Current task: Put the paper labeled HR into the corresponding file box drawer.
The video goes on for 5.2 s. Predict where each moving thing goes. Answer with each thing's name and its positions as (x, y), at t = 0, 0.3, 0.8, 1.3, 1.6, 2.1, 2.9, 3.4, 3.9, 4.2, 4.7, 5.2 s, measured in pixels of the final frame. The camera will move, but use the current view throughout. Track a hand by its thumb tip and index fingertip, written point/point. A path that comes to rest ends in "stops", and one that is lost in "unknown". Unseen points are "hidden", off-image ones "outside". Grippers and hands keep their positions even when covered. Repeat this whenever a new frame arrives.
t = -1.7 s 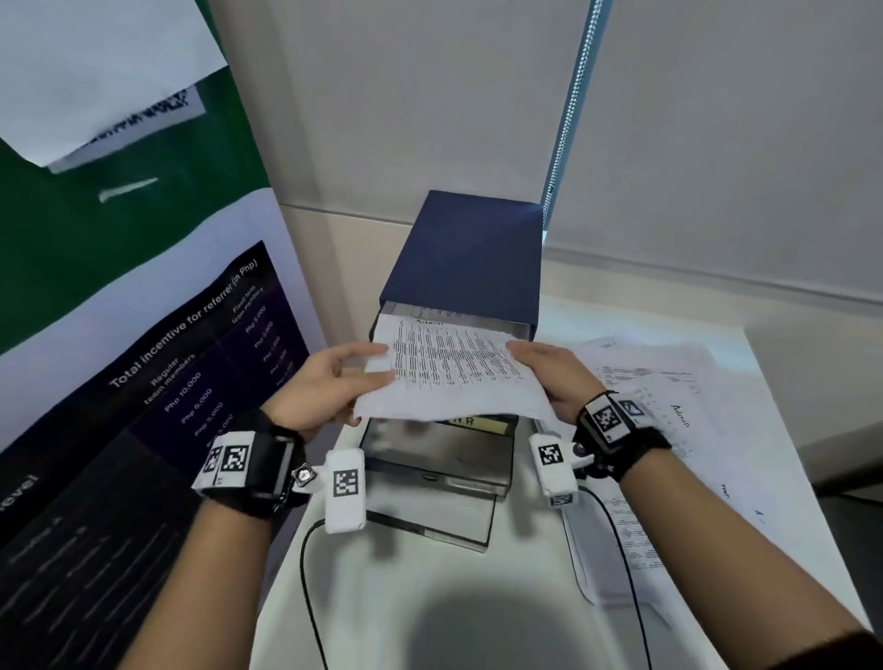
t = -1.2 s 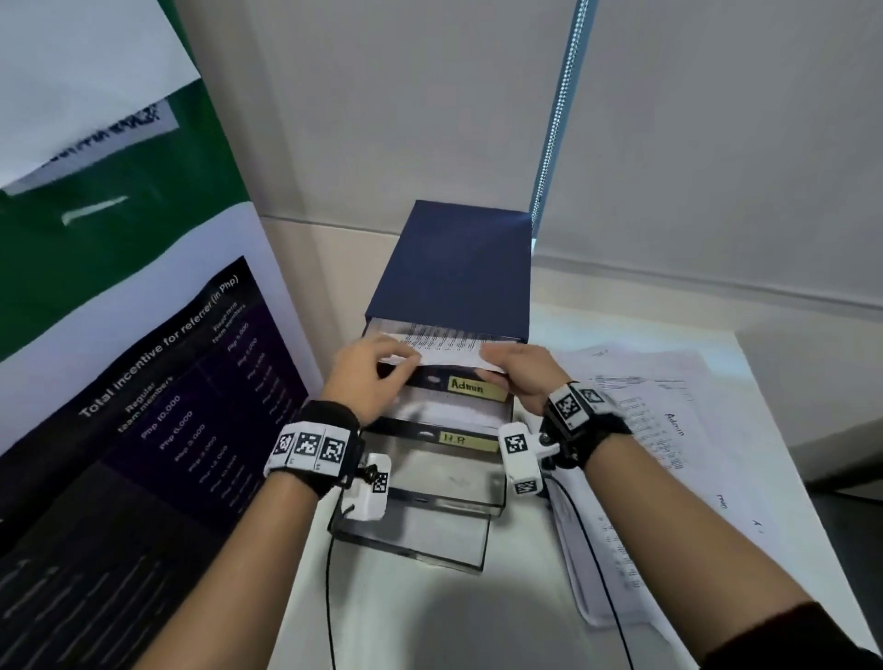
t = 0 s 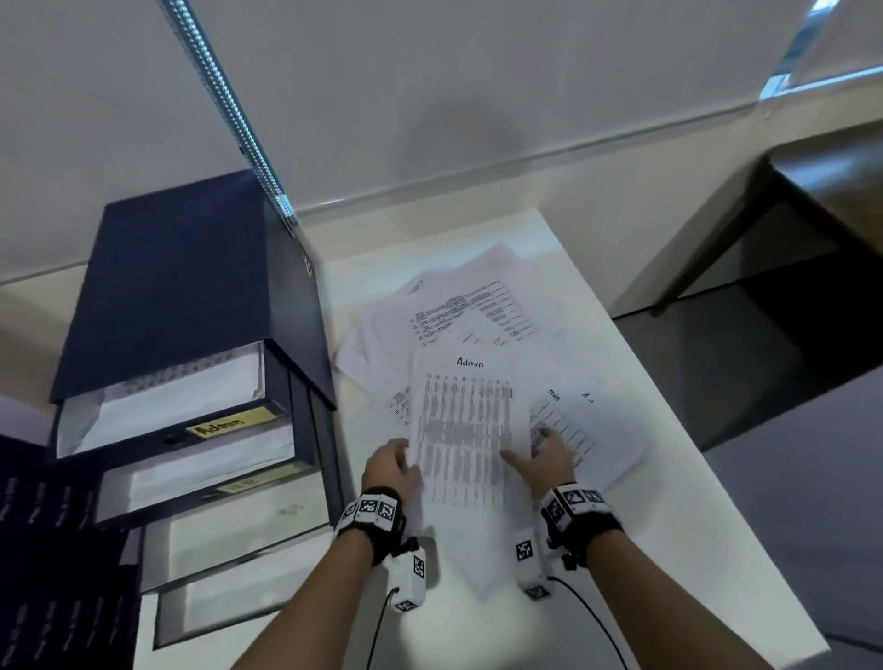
sheaf of Admin papers: (465, 442) (481, 425) (477, 405) (496, 414) (481, 419) (465, 376) (131, 484) (86, 516) (148, 402) (171, 395) stops
sheaf of Admin papers: hidden hidden hidden hidden hidden hidden (350, 481) (350, 481) (350, 481) (350, 481) (413, 429) (525, 434)
left hand: (415, 468)/(407, 448) (415, 466)/(408, 438) (416, 455)/(411, 436) (421, 484)/(416, 467) (419, 465)/(409, 446) (418, 413)/(386, 400) (5, 552)/outside outside (44, 439)/(1, 415) (160, 404)/(187, 429) (371, 402)/(377, 400) (427, 464)/(416, 452)
right hand: (499, 453)/(538, 437) (510, 449)/(522, 441) (508, 430)/(520, 437) (554, 427)/(541, 430) (537, 420)/(541, 431) (519, 391)/(525, 395) (237, 477)/(222, 432) (184, 450)/(180, 441) (196, 405)/(202, 388) (225, 368)/(229, 367) (469, 453)/(507, 434) (557, 463)/(572, 485)

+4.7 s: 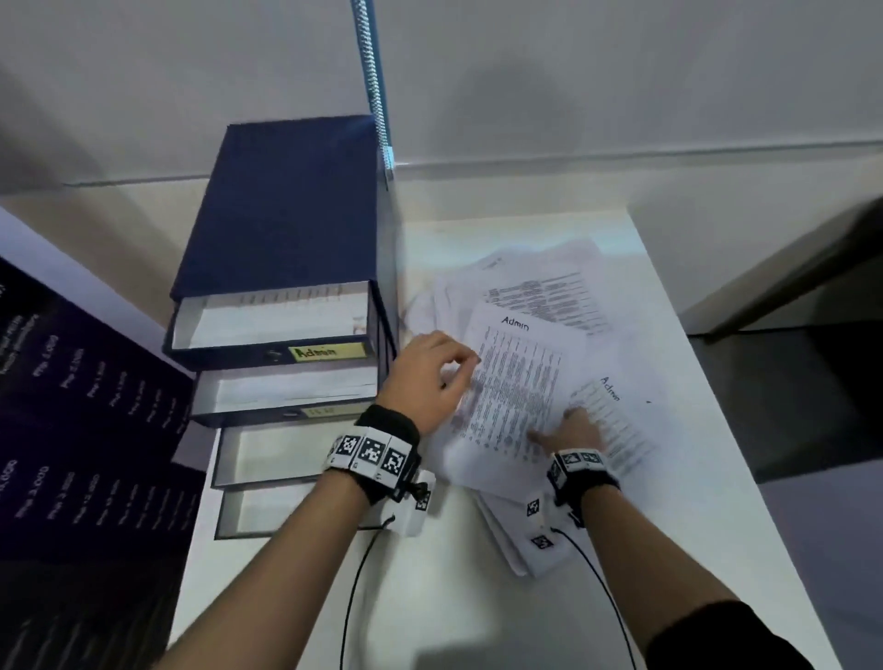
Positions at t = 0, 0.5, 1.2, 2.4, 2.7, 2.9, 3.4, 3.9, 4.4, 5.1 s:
sheaf of Admin papers: (508, 394) (592, 426) (615, 438) (586, 465) (568, 452) (575, 396) (333, 396) (256, 370) (268, 316) (282, 310)
sheaf of Admin papers: hidden hidden hidden hidden hidden hidden hidden hidden (491, 444) (548, 420)
left hand: (470, 360)/(473, 360) (486, 434)/(475, 421) (538, 404)/(533, 404) (496, 398)/(493, 395) (533, 421)/(522, 409) (530, 370)/(526, 378) (221, 360)/(216, 321) (142, 432)/(149, 405) (211, 324)/(206, 329) (489, 419)/(485, 392)
right hand: (527, 433)/(566, 424) (612, 463)/(624, 486) (627, 494)/(643, 498) (626, 487)/(645, 471) (604, 470)/(611, 450) (601, 411)/(617, 391) (409, 374)/(391, 337) (317, 342)/(319, 330) (327, 309)/(331, 303) (558, 452)/(619, 431)

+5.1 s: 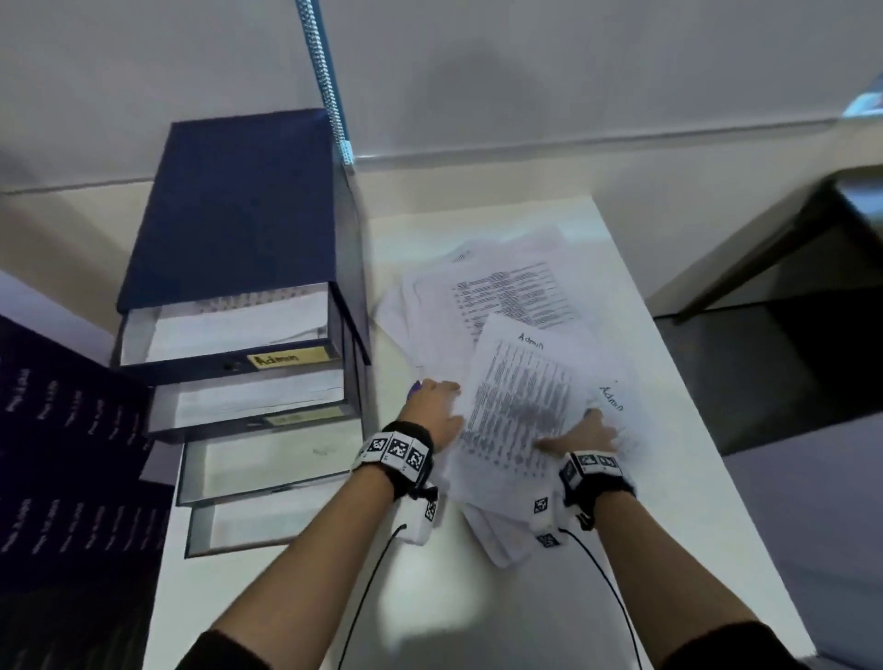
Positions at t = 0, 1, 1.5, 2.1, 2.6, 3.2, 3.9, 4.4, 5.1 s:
sheaf of Admin papers: (517, 412) (608, 432) (546, 428) (510, 376) (270, 424) (181, 477) (213, 366) (217, 324) (238, 321)
sheaf of Admin papers: hidden hidden hidden hidden hidden hidden (469, 462) (469, 462) (499, 469)
left hand: (461, 414)/(457, 387) (474, 400)/(475, 392) (487, 418)/(464, 394) (470, 400)/(461, 368) (161, 452)/(107, 389) (51, 473)/(68, 431) (118, 391)/(118, 363) (225, 346)/(247, 351) (447, 392)/(454, 363)
right hand: (532, 441)/(590, 416) (625, 466)/(649, 476) (556, 463)/(575, 465) (533, 392)/(529, 383) (335, 407)/(347, 344) (244, 436)/(232, 404) (250, 361)/(254, 333) (258, 299)/(254, 302) (506, 452)/(498, 442)

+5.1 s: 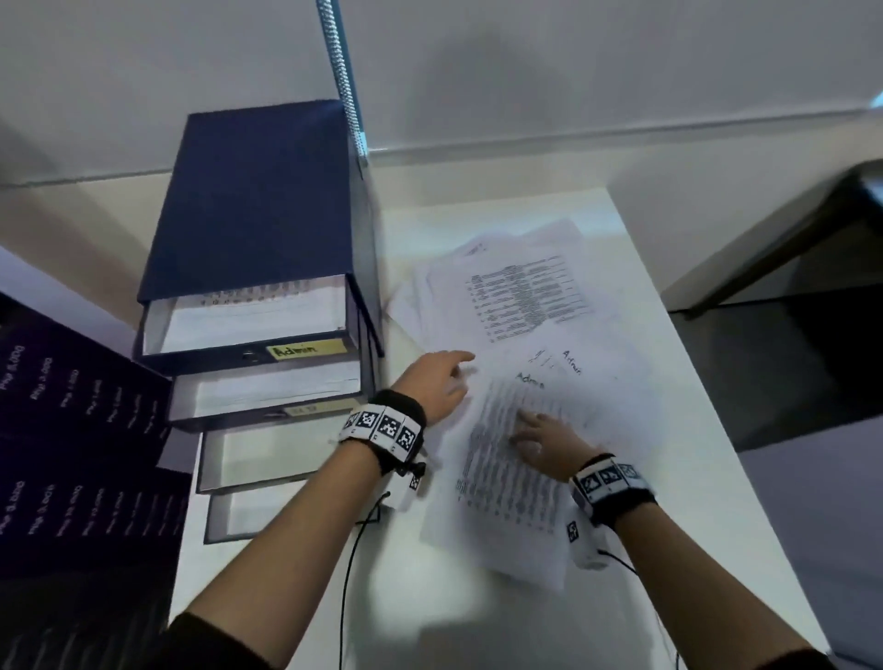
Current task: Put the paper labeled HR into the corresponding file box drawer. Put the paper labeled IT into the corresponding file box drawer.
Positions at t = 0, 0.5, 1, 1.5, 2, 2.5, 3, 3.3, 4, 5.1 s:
sheaf of Admin papers: (513, 463) (534, 469) (563, 453) (572, 420) (527, 298) (248, 402) (181, 410) (192, 383) (253, 316) (261, 308)
sheaf of IT papers: hidden hidden hidden hidden hidden hidden hidden hidden (484, 503) (565, 494)
left hand: (463, 385)/(470, 356) (481, 424)/(488, 412) (483, 411)/(483, 402) (478, 405)/(480, 407) (452, 362)/(444, 355) (154, 406)/(80, 360) (41, 497)/(74, 448) (111, 452)/(89, 408) (240, 326)/(251, 336) (495, 433)/(511, 419)
right hand: (520, 446)/(512, 435) (569, 452)/(594, 435) (606, 436)/(610, 440) (610, 397)/(609, 409) (589, 270)/(586, 254) (361, 409)/(340, 361) (308, 379)/(291, 363) (301, 399)/(282, 368) (401, 321)/(400, 307) (597, 476)/(609, 487)

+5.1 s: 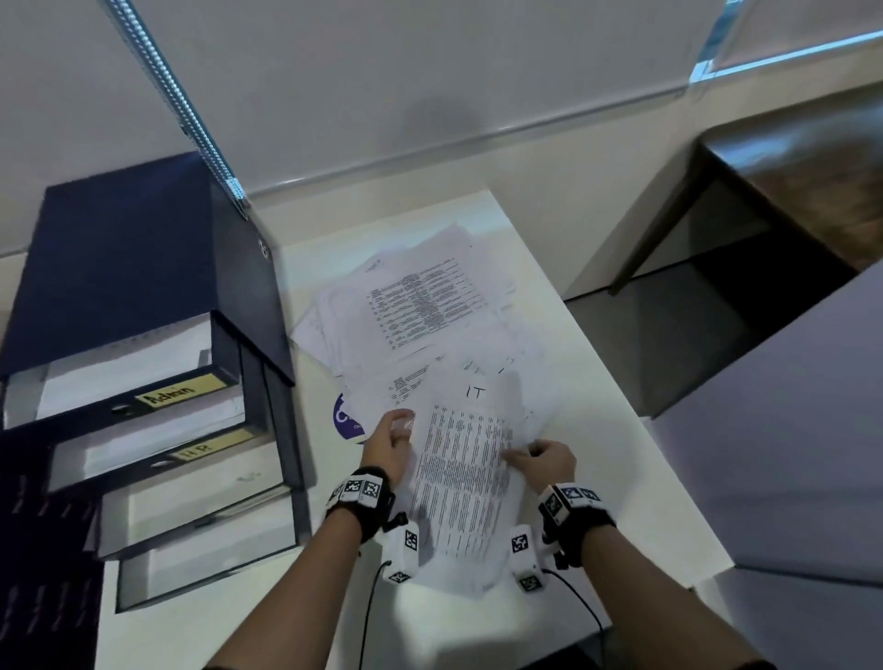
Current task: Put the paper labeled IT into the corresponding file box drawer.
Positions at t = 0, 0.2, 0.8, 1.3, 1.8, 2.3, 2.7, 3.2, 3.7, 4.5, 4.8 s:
sheaf of IT papers: (462, 477) (490, 470) (511, 461) (502, 453) (429, 346) (193, 512) outside outside (205, 607) (228, 547) (203, 551)
sheaf of IT papers: hidden hidden hidden hidden hidden (499, 404) (499, 404) (499, 404) (499, 404) (499, 404) (477, 452)
left hand: (401, 435)/(414, 418) (427, 443)/(426, 426) (435, 436)/(430, 412) (444, 412)/(447, 415) (362, 343)/(346, 329) (128, 501)/(29, 465) (50, 667)/(49, 620) outside/(108, 629) (123, 636)/(114, 601) (146, 588)/(141, 568) (290, 504)/(307, 492)
right hand: (501, 454)/(515, 461) (533, 447)/(550, 472) (552, 447)/(561, 464) (539, 454)/(553, 444) (461, 339)/(465, 323) (242, 472)/(241, 387) (206, 624)/(199, 623) (256, 669)/outside (242, 631)/(250, 641) (376, 453)/(384, 454) (440, 489)/(440, 459)

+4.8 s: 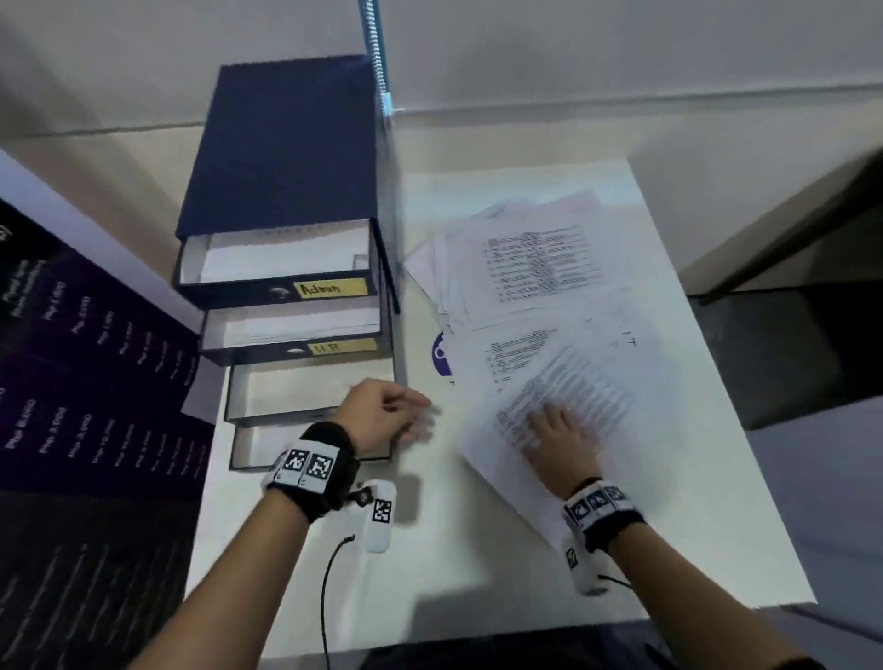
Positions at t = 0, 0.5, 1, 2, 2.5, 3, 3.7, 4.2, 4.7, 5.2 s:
sheaf of IT papers: (559, 421) (567, 446) (566, 450) (606, 415) (442, 392) (336, 542) (347, 450) (347, 437) (278, 456) (278, 456)
printed sheet with table: (541, 263) (541, 263) (541, 263) (541, 263) (541, 263) (541, 263) (541, 263) (541, 263) (533, 277) (533, 341)
left hand: (408, 416)/(424, 410) (547, 413)/(538, 402) (542, 384)/(527, 356) (580, 414)/(553, 411) (405, 435)/(393, 405) (223, 551)/(209, 488) (270, 488)/(267, 486) (281, 451)/(289, 444) (487, 346)/(489, 330) (498, 349)/(476, 314)
right hand: (528, 444)/(531, 417) (620, 431)/(678, 411) (636, 435)/(643, 430) (683, 395)/(683, 395) (501, 395)/(524, 333) (354, 547)/(331, 526) (384, 491)/(378, 484) (466, 401)/(456, 397) (528, 349)/(525, 319) (610, 317)/(643, 301)

